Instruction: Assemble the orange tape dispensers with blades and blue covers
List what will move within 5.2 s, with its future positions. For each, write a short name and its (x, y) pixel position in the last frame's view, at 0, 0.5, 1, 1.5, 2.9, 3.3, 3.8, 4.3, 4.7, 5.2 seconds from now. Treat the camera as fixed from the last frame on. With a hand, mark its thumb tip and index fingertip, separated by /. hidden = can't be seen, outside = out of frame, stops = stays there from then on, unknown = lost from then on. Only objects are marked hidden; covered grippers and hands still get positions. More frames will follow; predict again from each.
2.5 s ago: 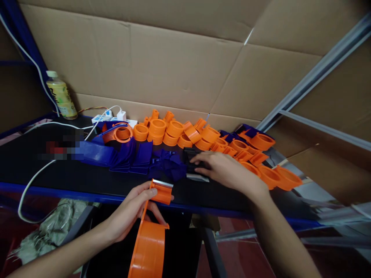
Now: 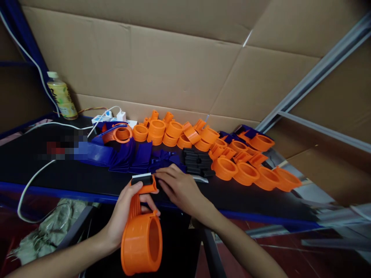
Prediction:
orange tape dispenser: (141, 230) (139, 222) (139, 224) (140, 225) (155, 230) (147, 221) (147, 212) (158, 211) (157, 200) (157, 205)
black roller: (143, 181) (137, 175) (138, 176) (141, 176) (153, 182) (150, 193) hidden hidden hidden hidden
small blue side cap: hidden hidden (165, 173) (158, 180) (168, 183) (159, 190) (144, 188) (130, 187) (128, 184) (131, 189)
blue plastic cover: hidden hidden hidden hidden hidden hidden hidden (146, 151) (158, 157) (153, 182)
left hand: (143, 181)/(153, 187) (138, 176)/(151, 184) (139, 177)/(152, 185) (141, 177)/(153, 186) (142, 183)/(156, 166) (148, 207)/(149, 173) (117, 162)/(143, 158) (130, 164)/(152, 167) (128, 168)/(137, 170) (144, 184)/(140, 174)
right hand: (164, 180)/(155, 176) (162, 187)/(151, 179) (161, 186)/(159, 170) (160, 185)/(152, 171) (177, 196)/(166, 179) (143, 249)/(148, 227) (166, 171)/(156, 192) (152, 146)/(152, 137) (161, 165)/(154, 159) (162, 197)/(158, 190)

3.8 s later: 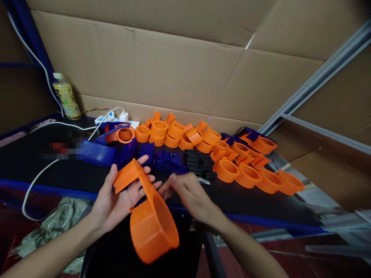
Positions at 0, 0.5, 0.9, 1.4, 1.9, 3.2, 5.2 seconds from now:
orange tape dispenser: (149, 212) (160, 211) (158, 200) (159, 205) (150, 221) (244, 138) hidden
small blue side cap: (146, 189) (132, 187) (131, 184) (133, 189) (139, 246) hidden hidden
blue plastic cover: hidden (148, 152) (160, 158) (155, 182) (172, 224) (239, 128) hidden
left hand: (120, 162)/(145, 159) (133, 165)/(154, 168) (131, 169)/(139, 171) (146, 184)/(142, 175) (160, 255)/(154, 197) (161, 202)/(172, 198) (170, 212)/(176, 216)
right hand: (168, 172)/(158, 193) (153, 147)/(154, 139) (164, 166)/(156, 159) (164, 198)/(160, 190) (169, 209)/(175, 204) (247, 130)/(253, 127) (218, 141)/(219, 137)

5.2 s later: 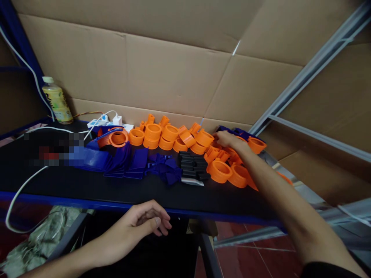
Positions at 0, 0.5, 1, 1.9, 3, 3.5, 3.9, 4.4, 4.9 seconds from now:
orange tape dispenser: (216, 144) (216, 144) (217, 124) (139, 229) (149, 237) (151, 236) (156, 238) (141, 238) (136, 237)
black roller: hidden hidden hidden hidden hidden (201, 173) (157, 191) (147, 188) (143, 186)
serrated metal blade: hidden hidden hidden (189, 182) (158, 183) (157, 182) (155, 184) (148, 181) (144, 179)
left hand: (162, 216)/(169, 219) (162, 216)/(169, 220) (161, 213)/(170, 211) (143, 184)/(149, 187) (155, 194)/(159, 193) (154, 194)/(159, 192) (158, 200)/(158, 195) (148, 190)/(152, 188) (148, 188)/(152, 188)
right hand: (211, 142)/(212, 138) (214, 139)/(215, 135) (224, 120)/(224, 119) (198, 183)/(194, 185) (190, 178)/(181, 169) (200, 178)/(197, 173) (164, 194)/(160, 188) (177, 183)/(166, 176) (171, 177)/(164, 172)

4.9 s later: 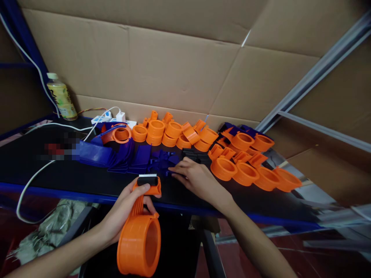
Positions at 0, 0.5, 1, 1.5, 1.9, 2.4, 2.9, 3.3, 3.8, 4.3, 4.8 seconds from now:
orange tape dispenser: (140, 231) (141, 228) (142, 235) (145, 238) (157, 235) (154, 232) (148, 211) (152, 212) (157, 196) (160, 201) (159, 201)
black roller: (147, 181) (143, 178) (148, 186) (150, 192) (159, 197) hidden hidden hidden hidden hidden hidden
small blue side cap: (169, 172) (157, 178) (160, 188) (163, 196) (171, 198) (157, 192) (144, 187) (135, 183) (134, 179) (138, 186) (139, 188)
blue plastic cover: hidden hidden hidden hidden hidden hidden (143, 156) (144, 153) (159, 159) (156, 180) (157, 184)
serrated metal blade: (148, 175) (143, 172) (149, 180) (151, 185) (146, 180) (140, 173) (133, 167) (140, 169) (135, 173) (129, 177) (129, 180)
left hand: (152, 184)/(156, 184) (148, 180)/(151, 183) (153, 187)/(153, 185) (155, 195)/(157, 184) (151, 202)/(159, 175) (132, 192)/(149, 168) (126, 173)/(148, 165) (135, 175)/(154, 169) (138, 178)/(139, 169) (146, 187)/(138, 173) (149, 190)/(140, 176)
right hand: (175, 174)/(168, 169) (163, 184)/(157, 169) (166, 198)/(157, 174) (168, 204)/(161, 177) (178, 203)/(168, 180) (154, 225)/(153, 219) (154, 151)/(157, 156) (150, 151)/(150, 145) (168, 156)/(163, 152) (174, 187)/(167, 182) (174, 192)/(166, 187)

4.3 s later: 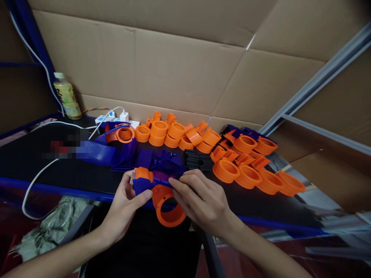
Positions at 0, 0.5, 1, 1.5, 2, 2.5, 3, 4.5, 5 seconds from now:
orange tape dispenser: (163, 201) (162, 201) (163, 203) (156, 206) (157, 216) (152, 208) (166, 205) (229, 141) (227, 143)
small blue side cap: (142, 185) (143, 187) (144, 189) (145, 216) (148, 236) (144, 192) (156, 176) hidden hidden
blue plastic cover: (163, 179) (164, 183) (164, 182) (173, 207) (174, 220) (160, 194) (171, 177) (218, 131) hidden
serrated metal blade: (133, 176) (134, 179) (135, 179) (137, 196) (142, 211) (136, 180) hidden hidden hidden
left hand: (150, 187)/(142, 172) (153, 189)/(144, 175) (151, 189)/(144, 174) (157, 218)/(147, 179) (162, 244)/(156, 191) (156, 193)/(146, 177) (151, 182)/(151, 171) (159, 191)/(168, 190) (160, 193)/(170, 195)
right hand: (178, 187)/(171, 182) (178, 192)/(171, 187) (179, 193)/(171, 188) (169, 197)/(166, 188) (171, 203)/(176, 200) (169, 206)/(163, 189) (175, 208)/(173, 178) (221, 131)/(224, 129) unknown

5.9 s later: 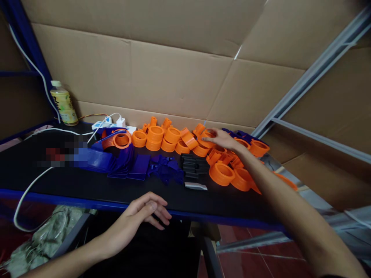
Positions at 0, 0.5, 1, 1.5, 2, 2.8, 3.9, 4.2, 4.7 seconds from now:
orange tape dispenser: (205, 137) (180, 182) (153, 222) (155, 232) (156, 232) (156, 234) (159, 241) (157, 245) (152, 245)
serrated metal blade: hidden hidden hidden (190, 185) (194, 185) (191, 185) (171, 192) (158, 194) (157, 192)
left hand: (157, 199)/(167, 205) (142, 189)/(150, 171) (141, 183)/(145, 172) (149, 189)/(152, 179) (151, 190)/(154, 180) (153, 192)/(156, 181) (161, 203)/(162, 187) (162, 207)/(165, 195) (159, 199)/(164, 189)
right hand: (202, 137)/(205, 129) (187, 193)/(185, 161) (183, 209)/(175, 190) (198, 187)/(190, 185) (198, 187)/(198, 188) (195, 185)/(199, 185) (173, 194)/(177, 193) (159, 196)/(157, 194) (164, 172)/(157, 164)

